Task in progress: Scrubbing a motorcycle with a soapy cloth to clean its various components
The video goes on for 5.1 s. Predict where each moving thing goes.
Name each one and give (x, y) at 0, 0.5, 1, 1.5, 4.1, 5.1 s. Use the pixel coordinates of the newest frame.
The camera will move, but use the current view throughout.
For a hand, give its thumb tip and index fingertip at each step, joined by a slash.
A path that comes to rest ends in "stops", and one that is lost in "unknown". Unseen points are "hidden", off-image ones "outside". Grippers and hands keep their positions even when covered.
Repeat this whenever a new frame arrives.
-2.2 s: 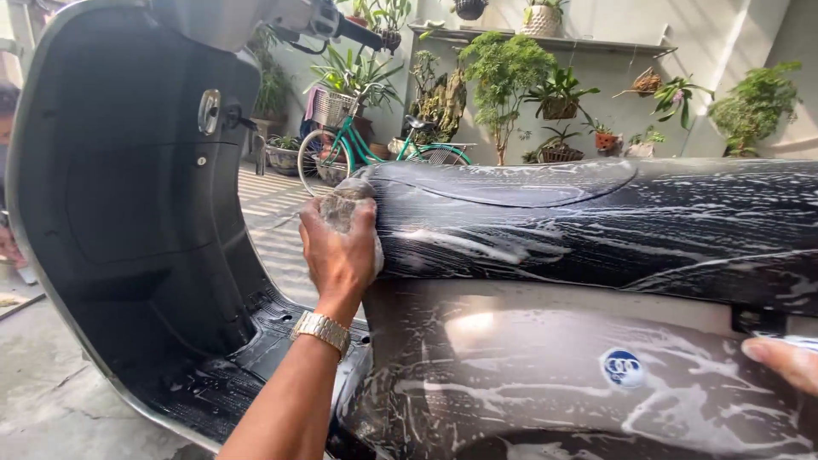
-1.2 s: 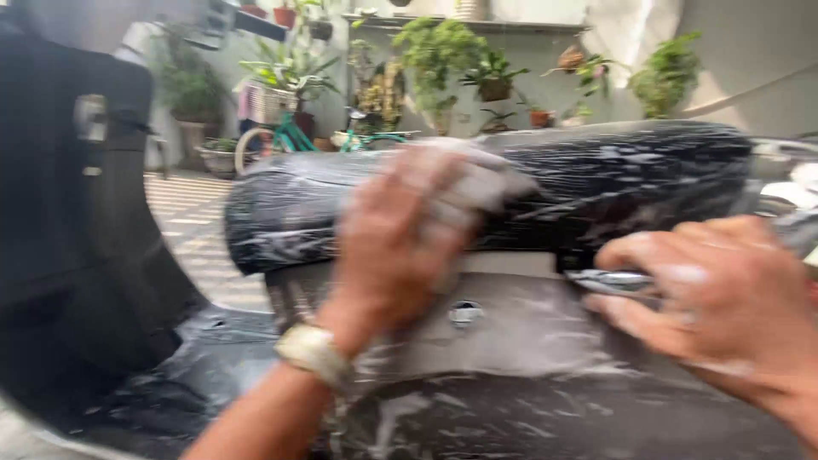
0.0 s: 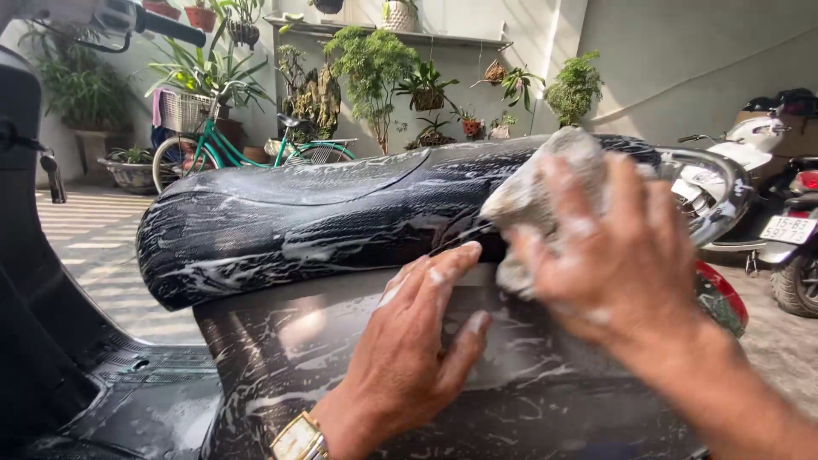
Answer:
soapy grey cloth: (547, 198) (552, 198) (569, 193) (540, 173) (461, 223) (375, 244)
left hand: (482, 321)/(475, 252) (455, 315)/(451, 265) (454, 320)/(455, 270) (443, 314)/(429, 258) (473, 222)/(457, 168) (376, 214)/(384, 173)
right hand: (515, 233)/(549, 150) (519, 219)/(556, 163) (550, 185)/(593, 159) (521, 169)/(549, 135) (548, 300)/(610, 300) (567, 292)/(601, 285)

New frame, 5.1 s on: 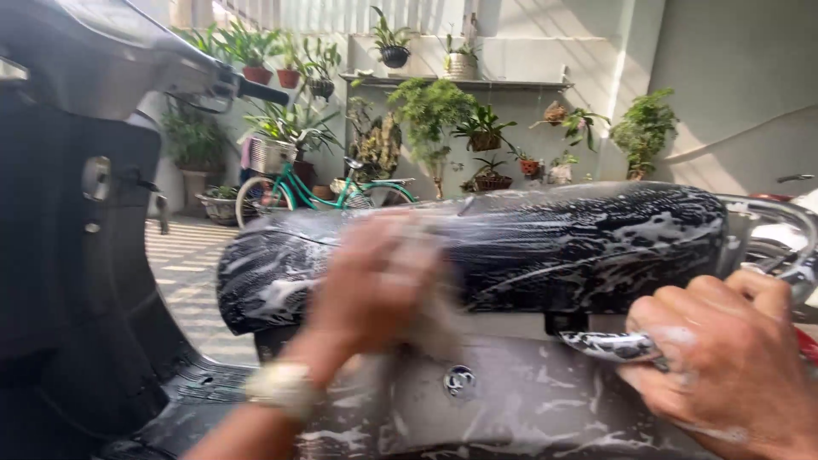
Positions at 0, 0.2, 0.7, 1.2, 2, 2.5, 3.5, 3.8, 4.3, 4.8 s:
soapy grey cloth: (419, 287) (375, 262) (529, 275) (597, 257) (674, 254) (796, 260) (794, 398) (805, 390) (756, 360) outside
left hand: (422, 260)/(431, 224) (385, 218)/(384, 252) (535, 220)/(515, 219) (566, 233)/(548, 160) (587, 359)/(593, 323) (651, 370)/(636, 333) (704, 351)/(663, 327) (703, 354)/(660, 325) (699, 351)/(654, 323) (689, 367)/(656, 316)
right hand: (620, 350)/(658, 346) (612, 350)/(662, 350) (629, 365)/(641, 333) (574, 295)/(605, 189) (681, 265)/(673, 229) (787, 242)/(777, 220) (795, 378)/(775, 347) (802, 372)/(784, 345) (765, 340)/(741, 313) outside

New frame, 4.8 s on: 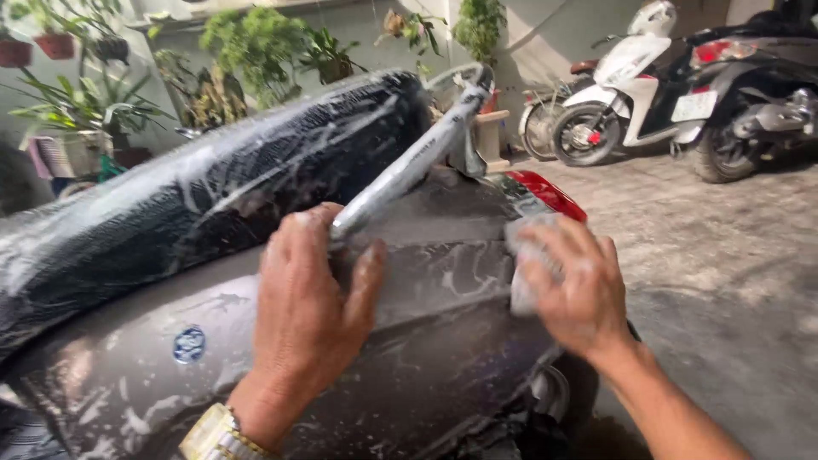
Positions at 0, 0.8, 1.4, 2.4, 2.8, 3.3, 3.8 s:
soapy grey cloth: (532, 262) (571, 287) (561, 272) (408, 269) (393, 266) (249, 335) (197, 317)
left hand: (372, 252)/(339, 213) (374, 253)/(337, 214) (374, 254)/(341, 214) (305, 305)/(279, 231) (273, 327)/(259, 267) (214, 389)/(207, 318) outside/(224, 341)
right hand: (536, 249)/(527, 225) (589, 274)/(582, 254) (567, 254)/(562, 242) (386, 241)/(395, 236) (386, 262)/(380, 256) (249, 375)/(275, 308) (245, 357)/(217, 273)

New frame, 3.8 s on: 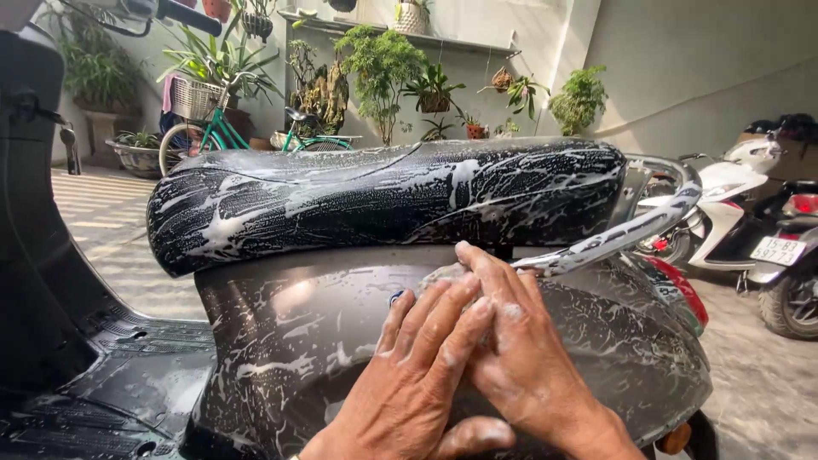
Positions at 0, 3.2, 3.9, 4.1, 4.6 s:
soapy grey cloth: (447, 284) (310, 218) (219, 207) (445, 175) (251, 183)
left hand: (505, 438)/(483, 310) (345, 243)/(318, 203) (237, 206)/(208, 184) (473, 191)/(467, 157) (283, 179)/(279, 158)

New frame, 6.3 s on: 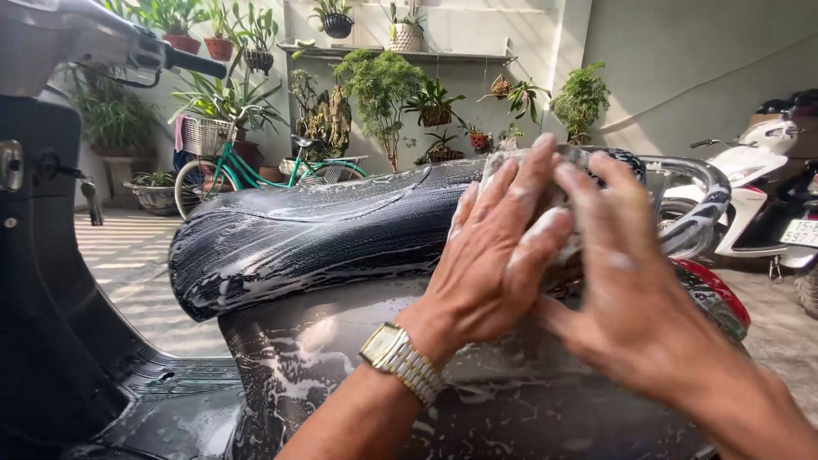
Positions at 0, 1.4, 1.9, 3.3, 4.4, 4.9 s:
soapy grey cloth: (543, 204) (416, 196) (573, 165) (582, 418) (653, 438) (695, 415)
left hand: (554, 217)/(546, 140) (412, 373)/(379, 307) (431, 374)/(397, 303) (379, 443)/(315, 396) outside/(342, 400) outside/(349, 400)
right hand: (538, 313)/(553, 177) (406, 202)/(411, 195) (544, 159)/(568, 151) (597, 427)/(590, 386) (652, 454)/(666, 412) (721, 418)/(719, 384)

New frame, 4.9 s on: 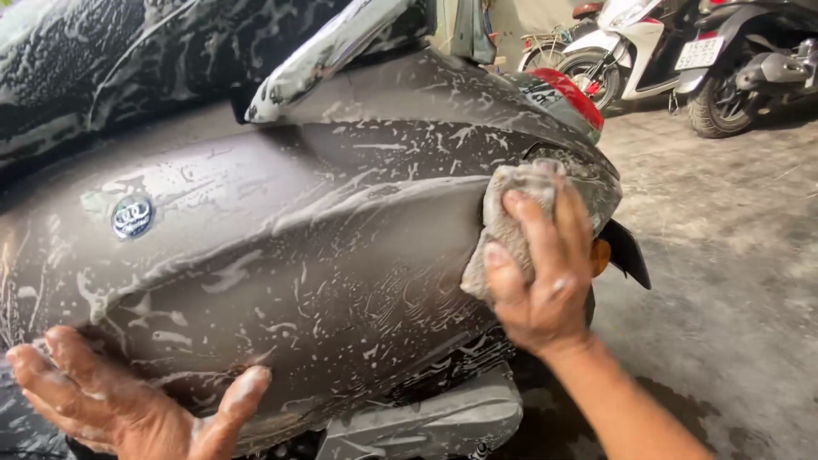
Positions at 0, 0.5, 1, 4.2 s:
soapy grey cloth: (511, 227) (431, 198) (167, 265) outside
left hand: (262, 370)/(61, 336) (265, 379)/(89, 321) (255, 327)/(223, 235) outside
right hand: (534, 220)/(535, 184) (414, 223)/(427, 162) (252, 299)/(249, 174) (349, 131)/(352, 111)

